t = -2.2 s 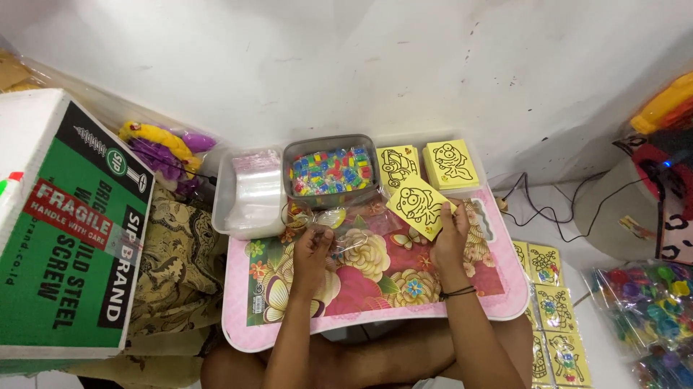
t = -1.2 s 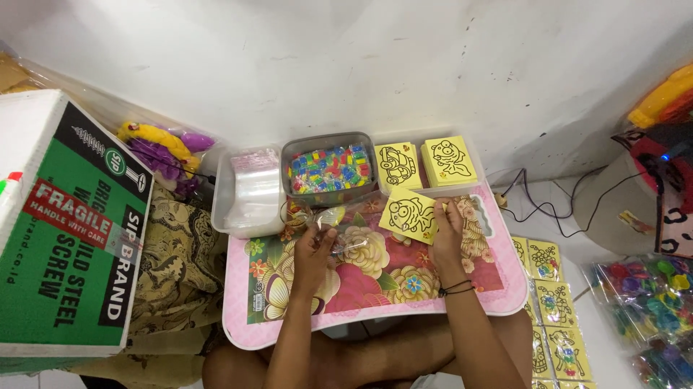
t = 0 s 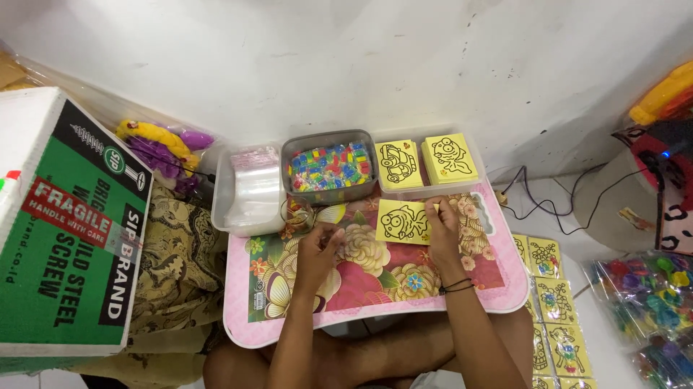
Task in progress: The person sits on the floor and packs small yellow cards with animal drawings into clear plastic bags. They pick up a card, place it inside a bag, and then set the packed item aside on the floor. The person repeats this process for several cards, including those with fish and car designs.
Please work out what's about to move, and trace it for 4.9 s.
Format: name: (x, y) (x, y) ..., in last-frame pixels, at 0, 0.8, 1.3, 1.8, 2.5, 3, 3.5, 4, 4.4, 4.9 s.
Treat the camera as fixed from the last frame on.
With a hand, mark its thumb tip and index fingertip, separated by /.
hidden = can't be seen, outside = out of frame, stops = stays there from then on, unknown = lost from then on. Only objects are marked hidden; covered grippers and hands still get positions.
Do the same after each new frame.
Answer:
yellow card with fish drawing: (404, 221) (397, 219) (388, 221) (380, 227) (370, 223) (368, 222) (368, 223) (365, 224) (362, 226) (357, 228)
clear plastic bag: (352, 232) (355, 234) (360, 232) (366, 230) stops
right hand: (431, 203)/(426, 211) (407, 213)/(418, 202) (408, 213)/(410, 202) (407, 212)/(407, 204) (400, 218)/(401, 208) (397, 218)/(397, 209) (399, 220)/(397, 212) (401, 220)/(397, 213) (397, 223)/(392, 216) (397, 224)/(391, 218)

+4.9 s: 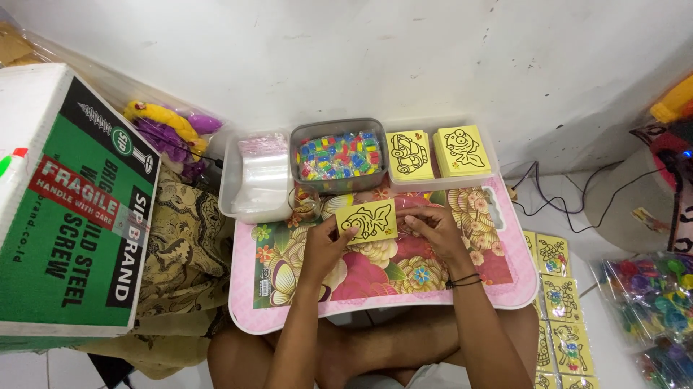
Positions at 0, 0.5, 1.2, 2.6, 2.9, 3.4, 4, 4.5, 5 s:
left hand: (356, 231)/(354, 225) (357, 230)/(355, 229) (355, 228)/(354, 227) (346, 223)/(350, 231) (349, 225)/(354, 232) (351, 228)/(355, 234) (351, 227)/(355, 229) (352, 226)/(355, 234) (345, 220)/(350, 221)
right hand: (407, 219)/(400, 212) (404, 221)/(397, 213) (404, 217)/(398, 215) (411, 214)/(407, 195) (404, 216)/(396, 207) stops

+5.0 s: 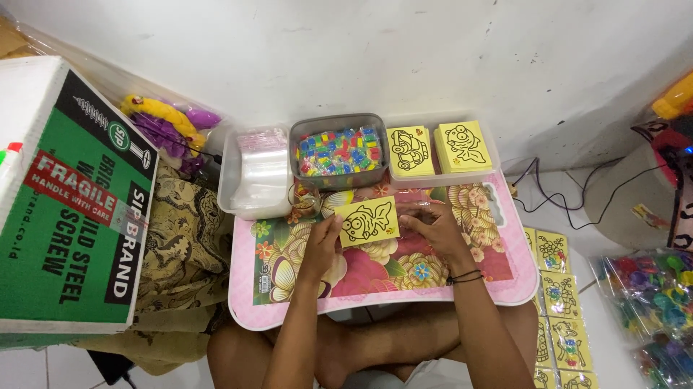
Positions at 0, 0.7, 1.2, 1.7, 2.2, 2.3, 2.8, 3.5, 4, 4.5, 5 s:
right hand: (399, 221)/(397, 208) (405, 212)/(405, 211) (404, 216)/(402, 205) (404, 216)/(402, 207) (405, 218)/(402, 208) (407, 216)/(403, 206) (403, 220)/(401, 210) (409, 211)/(400, 205) (405, 216)/(396, 204) (409, 213)/(399, 201) (403, 220)/(399, 209)

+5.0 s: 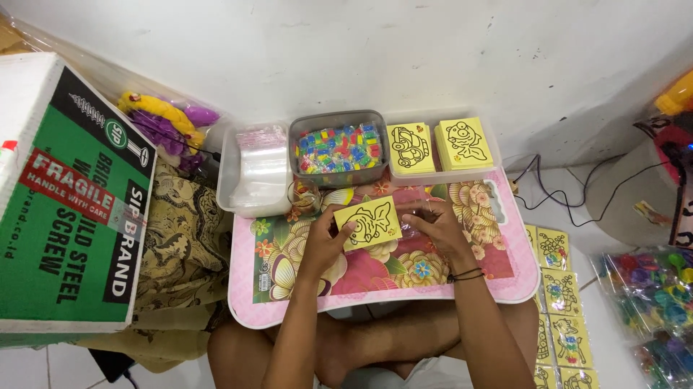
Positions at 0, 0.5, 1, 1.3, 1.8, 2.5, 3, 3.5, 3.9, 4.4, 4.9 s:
yellow card with fish drawing: (368, 223) (367, 220) (362, 221) (362, 220) (362, 219) (362, 222) (362, 219) (360, 219) (359, 218) (359, 224) (349, 220)
clear plastic bag: (383, 220) (382, 219) (380, 219) (380, 218) (380, 217) (380, 218) (381, 214) (380, 214) (378, 214) (371, 223) (358, 222)
left hand: (352, 223)/(352, 212) (348, 217)/(350, 212) (348, 219)/(345, 207) (348, 218)/(347, 208) (348, 219)/(346, 206) (353, 221)/(351, 222) (349, 219)/(350, 216) (347, 218)/(349, 219) (347, 218)/(348, 220) (339, 216)/(344, 222) (344, 214)/(341, 227)
right hand: (404, 219)/(399, 208) (402, 220)/(399, 209) (411, 204)/(399, 214) (410, 208)/(401, 218) (406, 210)/(403, 226) (407, 215)/(399, 215) (411, 209)/(408, 218) (427, 200)/(427, 205) (444, 182)/(443, 190) (319, 206)/(302, 188) (299, 214)/(306, 198)

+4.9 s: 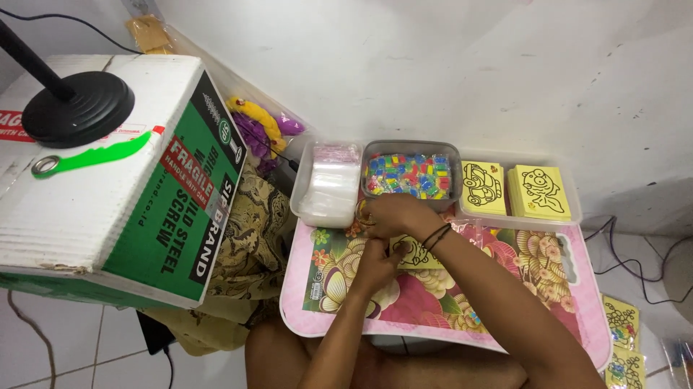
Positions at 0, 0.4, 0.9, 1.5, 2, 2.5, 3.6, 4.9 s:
left hand: (412, 243)/(406, 256) (410, 244)/(403, 258) (407, 245)/(407, 253) (407, 246)/(408, 251) (402, 245)/(400, 246) (397, 242)/(397, 238) (401, 244)/(399, 241) (402, 244)/(400, 242)
right hand: (363, 235)/(369, 221) (370, 229)/(365, 220) (375, 221)/(372, 220) (395, 207)/(392, 203) (487, 223)/(491, 223) (476, 244)/(476, 241) (478, 238)/(482, 241) (478, 253)/(476, 238)

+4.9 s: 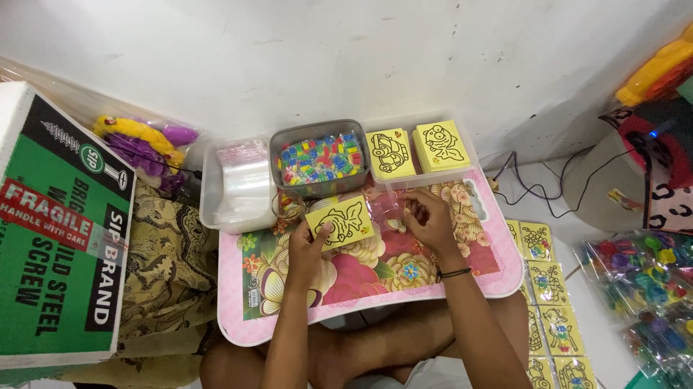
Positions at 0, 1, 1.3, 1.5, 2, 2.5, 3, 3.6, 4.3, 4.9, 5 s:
right hand: (402, 214)/(397, 201) (399, 202)/(409, 206) (403, 196)/(410, 210) (402, 201)/(410, 213) (401, 204)/(411, 212) (399, 205)/(402, 204) (400, 208)/(402, 199) (410, 208)/(410, 205) (404, 202)/(397, 197) (400, 200)/(398, 196) (398, 207)/(395, 201)

